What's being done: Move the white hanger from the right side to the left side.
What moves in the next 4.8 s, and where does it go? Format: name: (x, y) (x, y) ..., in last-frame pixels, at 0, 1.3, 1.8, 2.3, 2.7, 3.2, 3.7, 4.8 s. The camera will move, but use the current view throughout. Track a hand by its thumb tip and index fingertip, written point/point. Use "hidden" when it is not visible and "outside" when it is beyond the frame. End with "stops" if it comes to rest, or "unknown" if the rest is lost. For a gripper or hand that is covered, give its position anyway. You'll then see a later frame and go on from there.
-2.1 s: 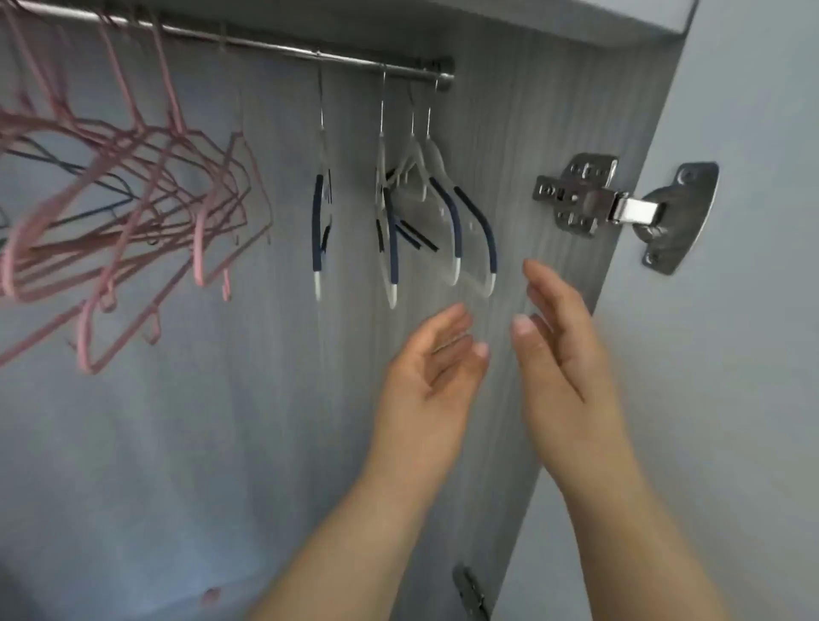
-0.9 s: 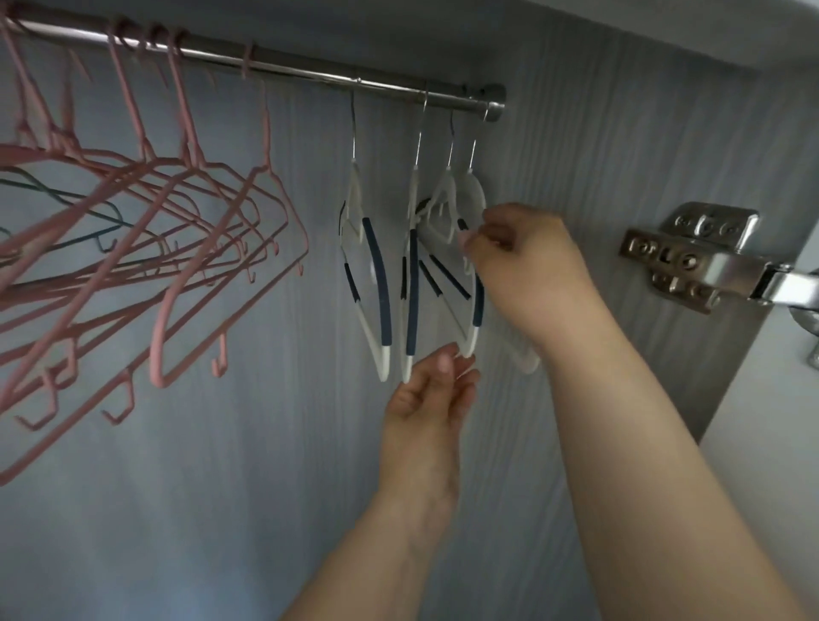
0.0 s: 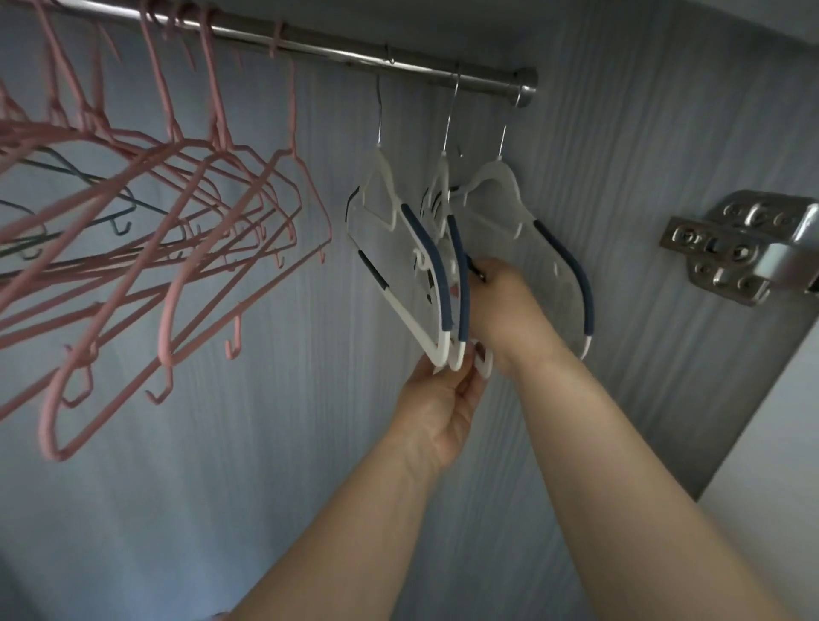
white hanger with navy grips: (448, 256) (448, 256) (448, 256) (448, 256) (505, 248) (495, 253) (462, 262) (337, 266)
white hanger with navy grips: (458, 275) (327, 507) (468, 435) (521, 460) (542, 492) (515, 490) (520, 480) (457, 224)
left hand: (474, 354)/(476, 339) (208, 582)/(248, 574) unknown
right hand: (463, 277)/(449, 284) (335, 515)/(340, 483) (477, 499)/(456, 447) (543, 510)/(517, 464) (562, 517)/(532, 459) (530, 498)/(507, 451) (544, 522)/(514, 470) (457, 205)/(441, 208)

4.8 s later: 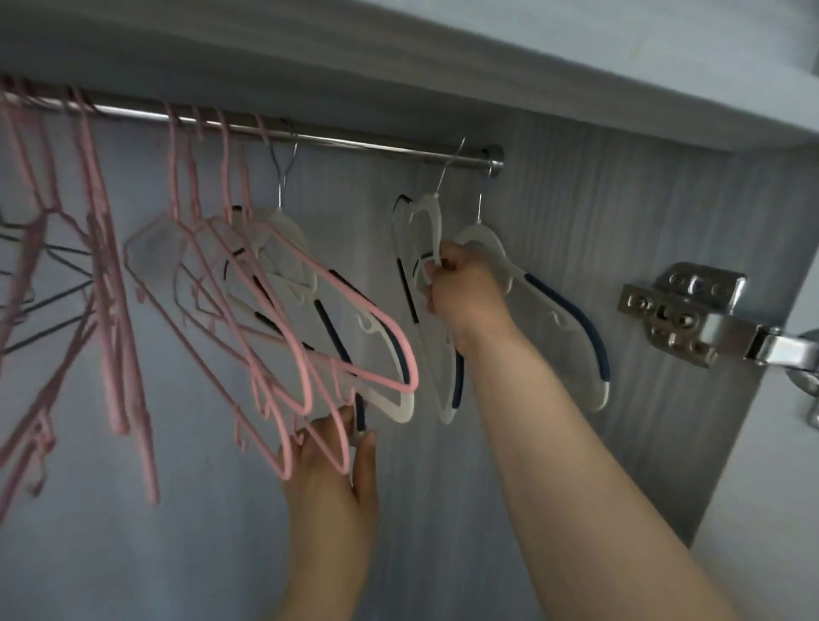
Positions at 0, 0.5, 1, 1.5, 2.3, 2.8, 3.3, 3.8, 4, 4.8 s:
white hanger with navy grips: (320, 307) (320, 307) (320, 307) (320, 307) (307, 314) (317, 281) (332, 294) (301, 487) (266, 543) (261, 560)
white hanger with navy grips: (320, 335) (333, 343) (342, 294) (405, 309) (404, 355) stops
white hanger with navy grips: (433, 294) (444, 272) (478, 325) stops
left hand: (373, 421)/(362, 408) (389, 435)/(375, 386) (398, 447)/(390, 393) (451, 433)/(449, 392) (353, 423)/(360, 401) (340, 428)/(348, 400) (319, 468)/(327, 437) (216, 525)/(170, 470) (177, 542)/(154, 486) outside/(315, 589)
right hand: (437, 270)/(422, 271) (430, 270)/(427, 229) (354, 311)/(336, 299) (417, 304)/(394, 306) (327, 310)/(318, 331) (337, 307)/(317, 303) (354, 285)/(351, 295) (405, 467)/(386, 482) (401, 504)/(382, 508) (275, 567)/(268, 542)

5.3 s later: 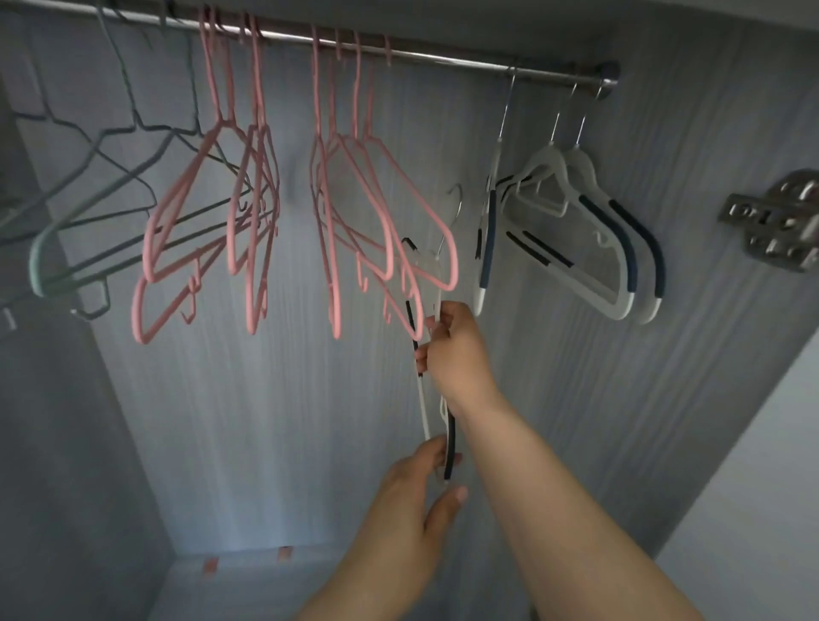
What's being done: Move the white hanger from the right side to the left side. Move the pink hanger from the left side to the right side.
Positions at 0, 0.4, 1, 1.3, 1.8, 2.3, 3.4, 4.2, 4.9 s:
white hanger with navy grips: (433, 352) (433, 301) (467, 212) (482, 203) (487, 214) stops
pink wire hanger: (403, 224) (403, 224) (403, 224) (403, 224) (403, 224) (379, 208) (395, 311) (341, 468) (385, 356)
left hand: (466, 476)/(464, 431) (450, 442)/(455, 399) (456, 343)/(480, 312) (484, 332)/(496, 269) (502, 349)/(501, 299) (425, 302)/(398, 252) (398, 392)/(400, 352) (270, 454)/(278, 476) (377, 449)/(383, 458)
right hand: (438, 330)/(433, 308) (417, 322)/(434, 285) (439, 237)/(450, 207) (478, 201)/(461, 211) (496, 237)/(517, 216) (380, 221)/(395, 189) (436, 306)/(420, 319) (441, 416)/(435, 417) (353, 390)/(363, 352)

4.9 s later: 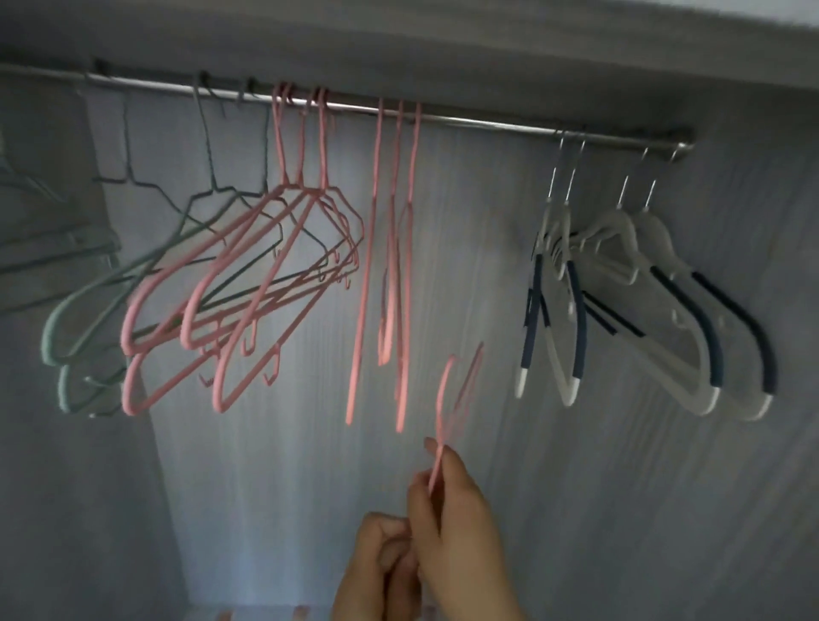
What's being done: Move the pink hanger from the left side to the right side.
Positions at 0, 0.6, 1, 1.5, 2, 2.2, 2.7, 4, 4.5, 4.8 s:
pink wire hanger: (442, 435) (461, 408) (452, 356) (483, 310) (489, 310) (491, 308) (491, 263) stops
pink wire hanger: (404, 314) (404, 314) (404, 314) (404, 314) (404, 314) (404, 314) (398, 309) (474, 310) (452, 337) (452, 337)
pink wire hanger: (389, 282) (389, 282) (389, 282) (389, 282) (389, 282) (389, 282) (389, 282) (389, 282) (389, 282) (414, 276)
left hand: (432, 548)/(438, 558) (432, 594)/(456, 543) (437, 485)/(466, 485) (514, 459)/(527, 440) (498, 443)/(499, 393) (465, 453)/(434, 403) (374, 407)/(396, 384) (442, 458)/(443, 422) (418, 392)/(385, 337) (422, 382)/(423, 335)
right hand: (407, 473)/(415, 425) (475, 318)/(476, 351) (459, 302)/(457, 283) (494, 239)/(465, 221) (494, 246)/(489, 245) (491, 261)/(506, 236) (391, 314)/(398, 264) (497, 307)/(473, 301) (402, 247)/(410, 224) (400, 252)/(384, 260)

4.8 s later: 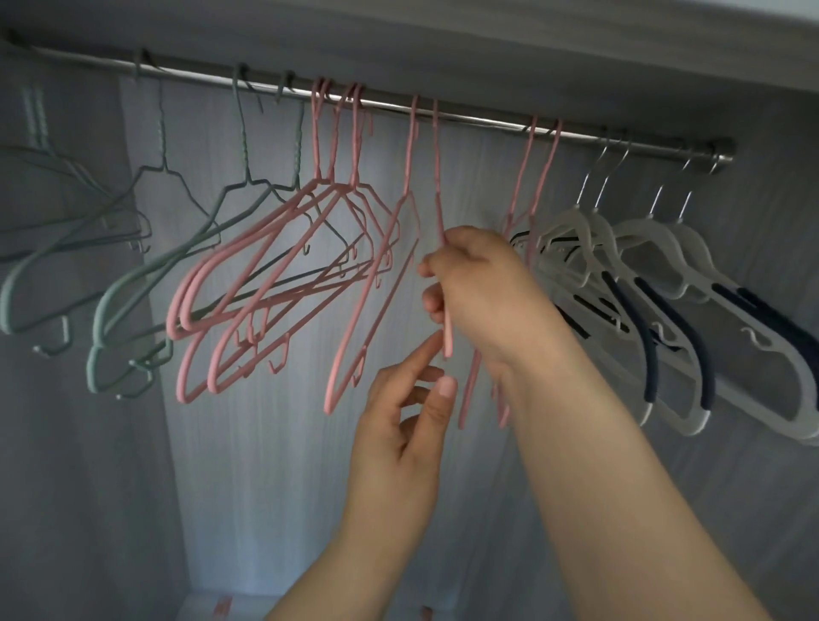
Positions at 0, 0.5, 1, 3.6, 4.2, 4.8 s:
pink wire hanger: (444, 275) (444, 248) (461, 374) (436, 502) (455, 320) (458, 278)
left hand: (455, 382)/(457, 336) (447, 396)/(440, 344) (394, 449)/(390, 413) (462, 530)/(485, 494) (431, 476)/(449, 491) (483, 420)/(472, 368)
right hand: (436, 251)/(419, 259) (455, 246)/(440, 226) (463, 346)/(456, 333) (444, 461)/(445, 425) (440, 354)/(457, 318) (476, 277)/(457, 270)

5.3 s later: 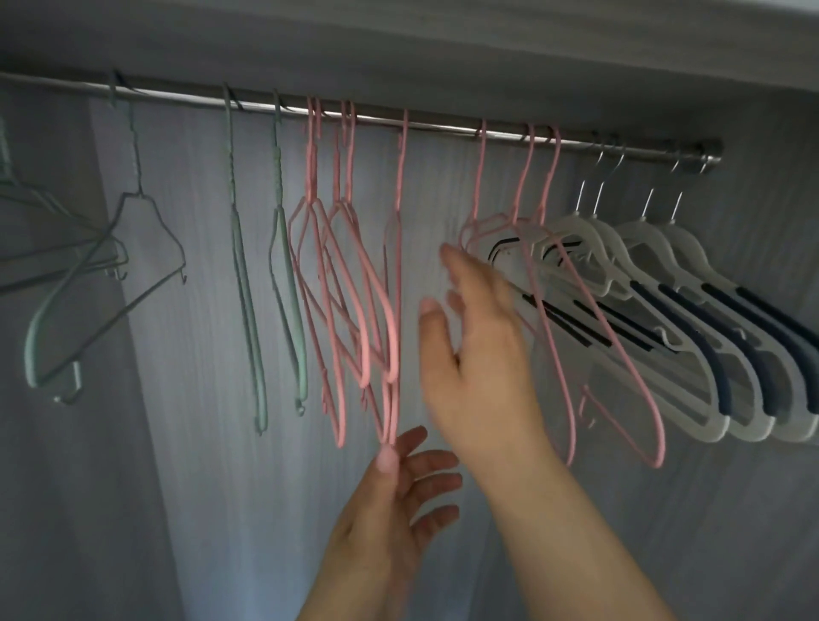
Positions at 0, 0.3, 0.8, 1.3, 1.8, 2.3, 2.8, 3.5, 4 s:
pink wire hanger: (393, 327) (399, 316) (451, 317) (401, 315) stops
pink wire hanger: (367, 320) (367, 320) (367, 320) (328, 319) (362, 311) (409, 299) (432, 289) stops
pink wire hanger: (361, 292) (361, 292) (361, 292) (361, 292) (361, 292) (361, 292) (318, 264) (327, 236) (344, 252)
left hand: (414, 498)/(438, 433) (412, 431)/(434, 427) (393, 426)/(408, 411) (290, 483)/(343, 410) (308, 421)/(369, 432) (297, 432)/(316, 414) (224, 422)/(184, 353) (192, 411)/(168, 333) (214, 453)/(223, 381)
right hand: (423, 294)/(439, 235) (391, 315)/(412, 255) (452, 304)/(461, 272) (336, 265)/(341, 244) (348, 288)/(330, 306) (354, 293)/(392, 236) (195, 244)/(257, 261) (239, 200)/(223, 229) (270, 219)/(244, 238)

